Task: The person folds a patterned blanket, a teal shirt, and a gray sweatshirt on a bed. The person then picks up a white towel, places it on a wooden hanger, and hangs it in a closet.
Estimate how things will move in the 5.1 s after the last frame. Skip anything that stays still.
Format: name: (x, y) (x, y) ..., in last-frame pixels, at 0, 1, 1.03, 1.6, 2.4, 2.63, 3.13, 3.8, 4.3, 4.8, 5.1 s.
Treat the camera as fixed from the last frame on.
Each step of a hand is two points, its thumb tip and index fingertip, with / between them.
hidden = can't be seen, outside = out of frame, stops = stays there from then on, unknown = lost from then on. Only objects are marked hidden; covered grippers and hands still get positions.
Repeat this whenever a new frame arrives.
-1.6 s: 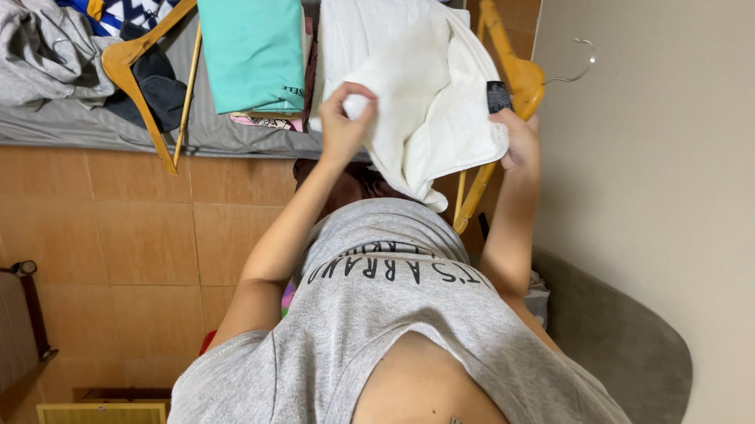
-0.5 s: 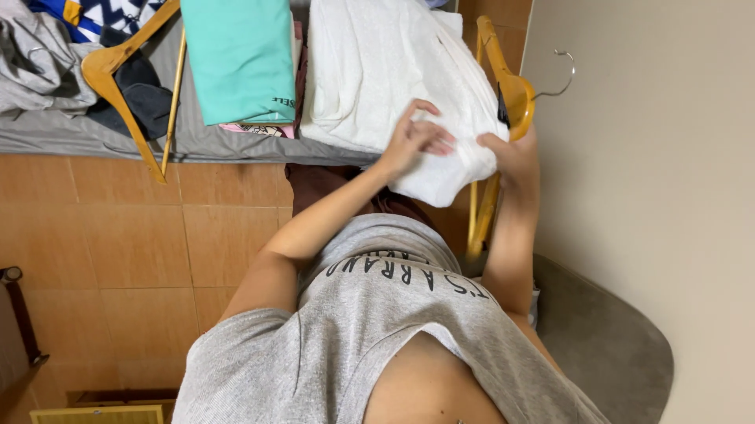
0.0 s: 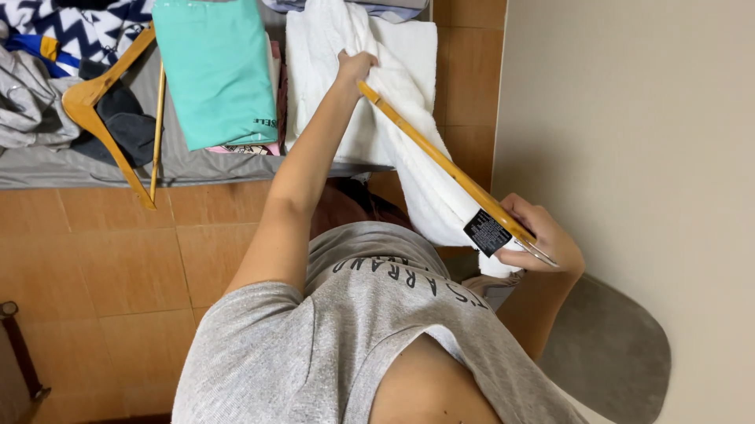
white towel: (407, 135) (396, 113) (397, 110) (371, 96) (354, 126) (353, 120) (334, 122) (335, 140) (425, 120) (364, 77) (361, 65)
wooden hanger: (478, 194) (520, 11) (505, 14) outside outside (435, 63) (371, 146) (409, 163) (397, 197) (408, 162) (416, 180)
left hand: (374, 62)/(355, 56) (348, 151)/(397, 92) (346, 153)/(396, 95) (339, 155)/(389, 112) (373, 109)/(377, 62) (359, 74)/(364, 44) (361, 82)/(361, 50) (306, 136)/(285, 48) (322, 173)/(309, 126) (300, 159)/(307, 118) (296, 166)/(300, 122)
right hand: (499, 249)/(501, 220) (495, 53)/(512, 25) (483, 55)/(491, 36) (386, 59)/outside (397, 75)/(437, 13) (471, 139)/(444, 76) (369, 111)/(369, 31) (394, 115)/(384, 75) (476, 132)/(551, 97) unknown

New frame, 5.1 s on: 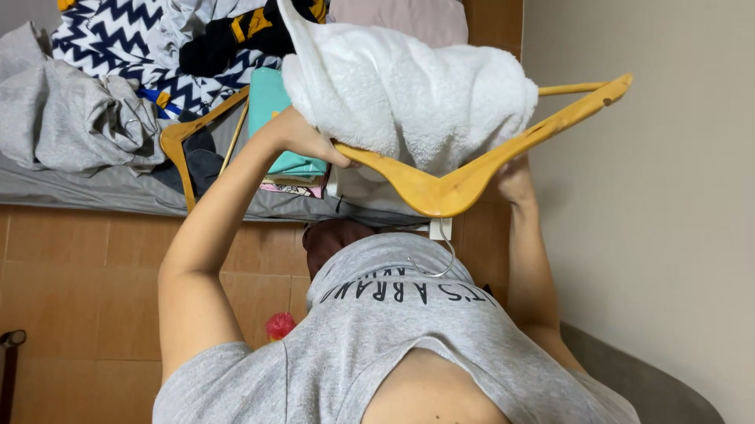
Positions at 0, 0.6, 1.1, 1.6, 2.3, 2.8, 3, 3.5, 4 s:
white towel: (407, 100) (437, 137) (413, 129) (385, 150) (385, 94) (414, 124) (418, 134) (326, 250) outside
wooden hanger: (446, 188) (419, 105) (471, 153) (454, 132) (480, 115) (485, 80) (459, 54) (316, 192) outside
left hand: (349, 168)/(356, 136) (356, 171)/(365, 146) (395, 135)/(355, 161) (372, 48)/(374, 59) (429, 152)/(438, 116) (465, 183)/(454, 148) (368, 111)/(305, 84) (287, 260)/(222, 194) outside
right hand: (499, 148)/(508, 124) (514, 119)/(543, 102) (463, 140)/(511, 148) (466, 132)/(496, 132) (459, 46)/(455, 56) (472, 54)/(471, 69) (475, 76)/(481, 80) (370, 203)/(378, 170) outside

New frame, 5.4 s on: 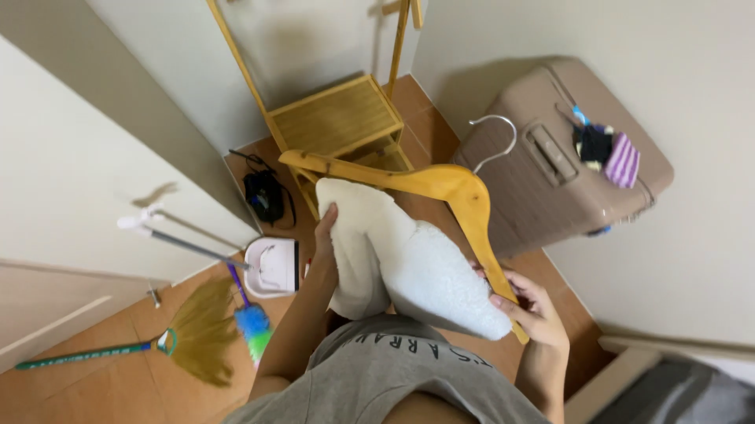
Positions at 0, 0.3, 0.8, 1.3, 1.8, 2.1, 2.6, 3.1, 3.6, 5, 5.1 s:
white towel: (401, 259) (418, 150) (430, 33) outside outside outside outside outside hidden hidden hidden
wooden hanger: (451, 191) (472, 72) outside outside outside outside outside outside hidden hidden hidden
left hand: (338, 209)/(357, 202) (378, 89)/(385, 94) (371, 2)/(374, 15) outside outside outside outside (450, 48)/(428, 42) (532, 356)/(500, 366) outside outside
right hand: (491, 306)/(481, 282) (489, 192)/(482, 165) (500, 18)/(477, 4) outside outside outside outside outside (474, 280)/(462, 276) outside outside

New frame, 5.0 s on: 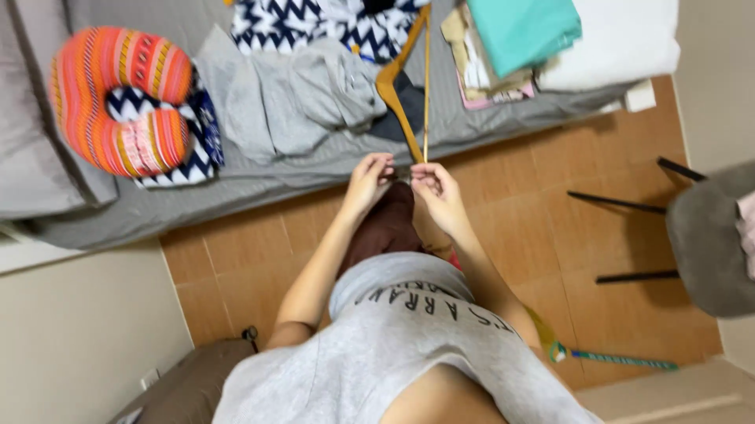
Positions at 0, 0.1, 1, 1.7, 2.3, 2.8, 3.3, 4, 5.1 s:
wooden hanger: (395, 85) (395, 85) (409, 97) (605, 48) outside outside outside outside (742, 14)
second white towel: (613, 41) (613, 41) (613, 41) (613, 41) (613, 41) (613, 41) (613, 41) (613, 41) (609, 5)
left hand: (383, 160)/(391, 159) (388, 134)/(396, 132) (406, 93)/(398, 89) (675, 40)/outside outside outside outside outside (578, 31)/(557, 21)
right hand: (414, 183)/(414, 170) (412, 163)/(412, 150) (400, 128)/(403, 121) (593, 103)/(590, 120) outside outside outside outside outside/(748, 17)

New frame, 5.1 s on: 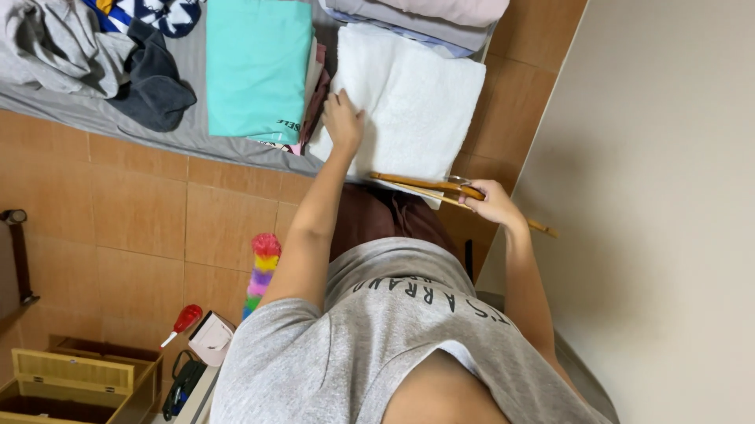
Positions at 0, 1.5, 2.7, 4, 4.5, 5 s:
wooden hanger: (458, 192) (465, 211) (461, 209) (436, 214) (434, 229) (445, 233)
second white towel: (403, 104) (409, 129) (430, 136) (411, 149) (409, 149) (415, 157)
left hand: (360, 113)/(339, 90) (413, 193)/(403, 168) (408, 167)/(390, 130) (409, 217)/(422, 199) (395, 106)/(392, 92) (428, 135)/(442, 119)
right hand: (465, 200)/(460, 197) (426, 221)/(438, 146) (458, 179)/(453, 175) (446, 177)/(436, 179) (438, 199)/(433, 209) (439, 202)/(438, 209)

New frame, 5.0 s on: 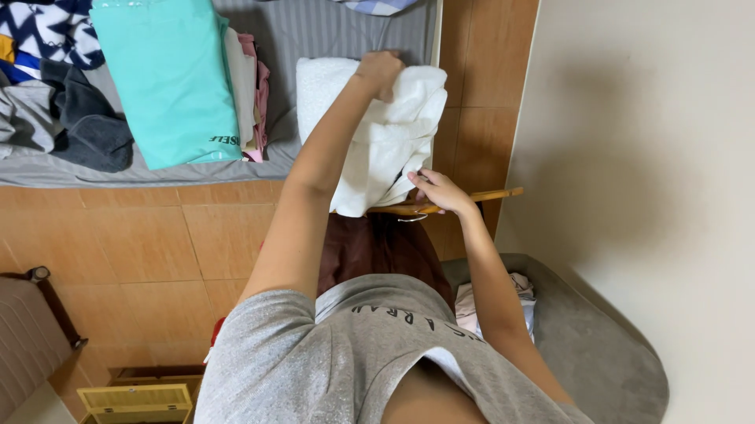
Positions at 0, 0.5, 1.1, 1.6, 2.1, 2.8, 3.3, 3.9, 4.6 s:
wooden hanger: (425, 206) (437, 215) (590, 168) (470, 307) (448, 194) (324, 208) (343, 206) (342, 208) (350, 217)
second white towel: (377, 130) (373, 134) (393, 201) (370, 319) (271, 273) (279, 196) (287, 167) (285, 161) (310, 146)
left hand: (388, 100)/(400, 77) (396, 120)/(397, 106) (381, 197)/(376, 168) (369, 316)/(365, 275) (189, 356)/(152, 283) (259, 180)/(278, 123) (282, 160)/(302, 127) (279, 187)/(290, 152) (215, 324)/(174, 251)
right hand: (409, 175)/(414, 180) (431, 225)/(415, 209) (564, 214)/(613, 144) (401, 343)/(462, 272) (421, 243)/(457, 165) (353, 202)/(354, 153) (336, 188)/(326, 100) (327, 187)/(308, 142) (356, 171)/(339, 151)

